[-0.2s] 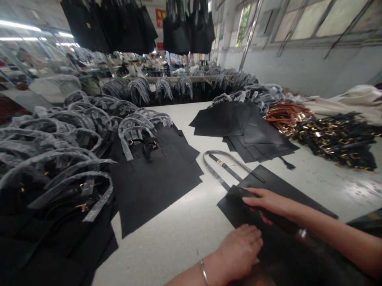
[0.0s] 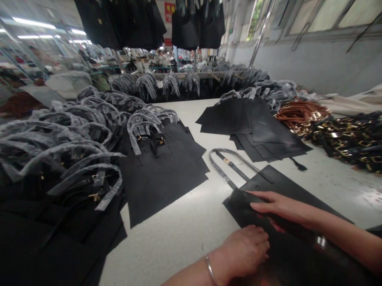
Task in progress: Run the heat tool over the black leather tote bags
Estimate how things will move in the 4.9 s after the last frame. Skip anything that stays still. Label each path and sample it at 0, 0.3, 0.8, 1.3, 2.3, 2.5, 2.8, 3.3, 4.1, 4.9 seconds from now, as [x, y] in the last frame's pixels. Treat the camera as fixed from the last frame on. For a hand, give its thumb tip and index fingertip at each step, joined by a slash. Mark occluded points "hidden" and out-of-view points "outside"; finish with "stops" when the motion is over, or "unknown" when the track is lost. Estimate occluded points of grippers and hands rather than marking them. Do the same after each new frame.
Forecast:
black heat tool with hose: [266, 213] [258, 218] [243, 209] [253, 219] [263, 223] [262, 223] [253, 218] [239, 211] [278, 209] [261, 210]
black leather tote panel with handle: [286, 229] [285, 224] [282, 223] [283, 224] [286, 228] [285, 229] [279, 225] [278, 225] [253, 246] [252, 227]
right hand: [249, 203]/[241, 193] [238, 209]/[233, 203] [229, 202]/[226, 191] [237, 213]/[232, 200] [250, 222]/[244, 204] [250, 221]/[242, 203] [236, 215]/[232, 200] [225, 208]/[221, 192] [261, 197]/[254, 189] [254, 211]/[251, 193]

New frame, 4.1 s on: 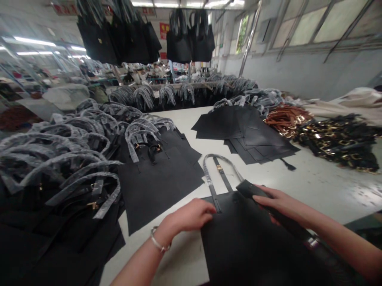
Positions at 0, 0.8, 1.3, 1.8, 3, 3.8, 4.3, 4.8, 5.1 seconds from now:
black heat tool with hose: [269, 206] [255, 209] [258, 218] [259, 225] [268, 232] [295, 214] [284, 203] [301, 198] [302, 185]
black leather tote panel with handle: [248, 242] [247, 226] [250, 244] [248, 251] [254, 258] [258, 245] [257, 244] [252, 233] [248, 231]
left hand: [208, 216]/[217, 214] [223, 188]/[220, 182] [230, 199]/[228, 205] [231, 202]/[230, 207] [244, 228]/[241, 213] [248, 205]/[253, 206] [250, 203]/[251, 203] [245, 198]/[252, 190] [241, 193]/[247, 186]
right hand: [252, 195]/[248, 189] [248, 209]/[245, 194] [254, 222]/[246, 201] [253, 223]/[242, 203] [262, 230]/[251, 208] [268, 196]/[268, 202] [266, 187]/[266, 193] [274, 181]/[274, 188] [282, 169]/[280, 172]

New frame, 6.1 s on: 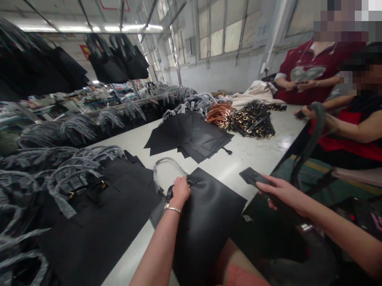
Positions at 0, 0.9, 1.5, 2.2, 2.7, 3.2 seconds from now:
black heat tool with hose: [267, 191] [290, 196] [231, 204] [217, 196] [204, 202] [194, 191]
black leather tote panel with handle: [203, 221] [205, 226] [207, 234] [206, 235] [203, 236] [199, 231]
left hand: [189, 185]/[187, 180] [166, 190]/[164, 192] [205, 229]/[205, 214] [205, 229]/[204, 215] [204, 229]/[204, 217] [203, 230]/[206, 223]
right hand: [257, 183]/[254, 176] [282, 196]/[280, 181] [212, 197]/[215, 200] [200, 191]/[200, 184] [188, 202]/[190, 198] [180, 191]/[183, 183]

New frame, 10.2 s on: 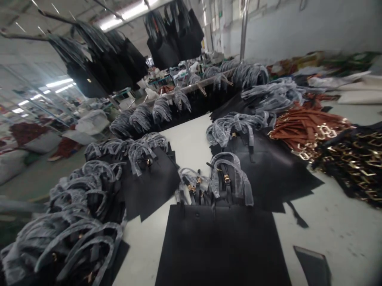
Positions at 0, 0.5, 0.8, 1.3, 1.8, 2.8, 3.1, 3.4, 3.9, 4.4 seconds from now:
black heat tool with hose: hidden hidden [288, 276] [261, 264] [249, 252] [246, 233] [253, 240] [256, 238] [256, 235] outside
bunch of black leather tote panels: [220, 242] [226, 269] [216, 268] stops
left hand: [229, 268]/[226, 257] [225, 259]/[220, 236] [236, 269]/[233, 246] [238, 270]/[235, 246] [238, 268]/[233, 245] [235, 265]/[231, 242] [235, 266]/[231, 242] [236, 265]/[231, 242] [241, 273]/[234, 244] unknown

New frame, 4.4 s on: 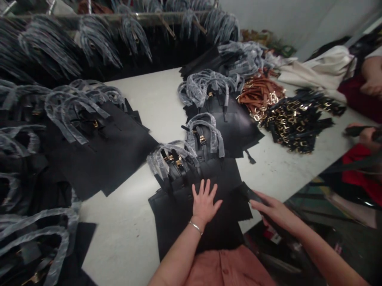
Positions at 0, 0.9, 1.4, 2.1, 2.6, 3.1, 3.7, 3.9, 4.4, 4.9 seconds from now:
black heat tool with hose: [260, 204] [260, 232] [269, 230] [266, 232] [258, 223] [261, 228] [266, 226] [272, 236] [267, 228] [273, 230]
right hand: [253, 207]/[251, 196] [255, 229]/[250, 217] [264, 223]/[260, 211] [263, 232]/[262, 218] [253, 216]/[251, 206] [254, 222]/[249, 213] [261, 213]/[257, 205] [264, 223]/[257, 217] [262, 214]/[256, 208] [267, 216]/[260, 212]

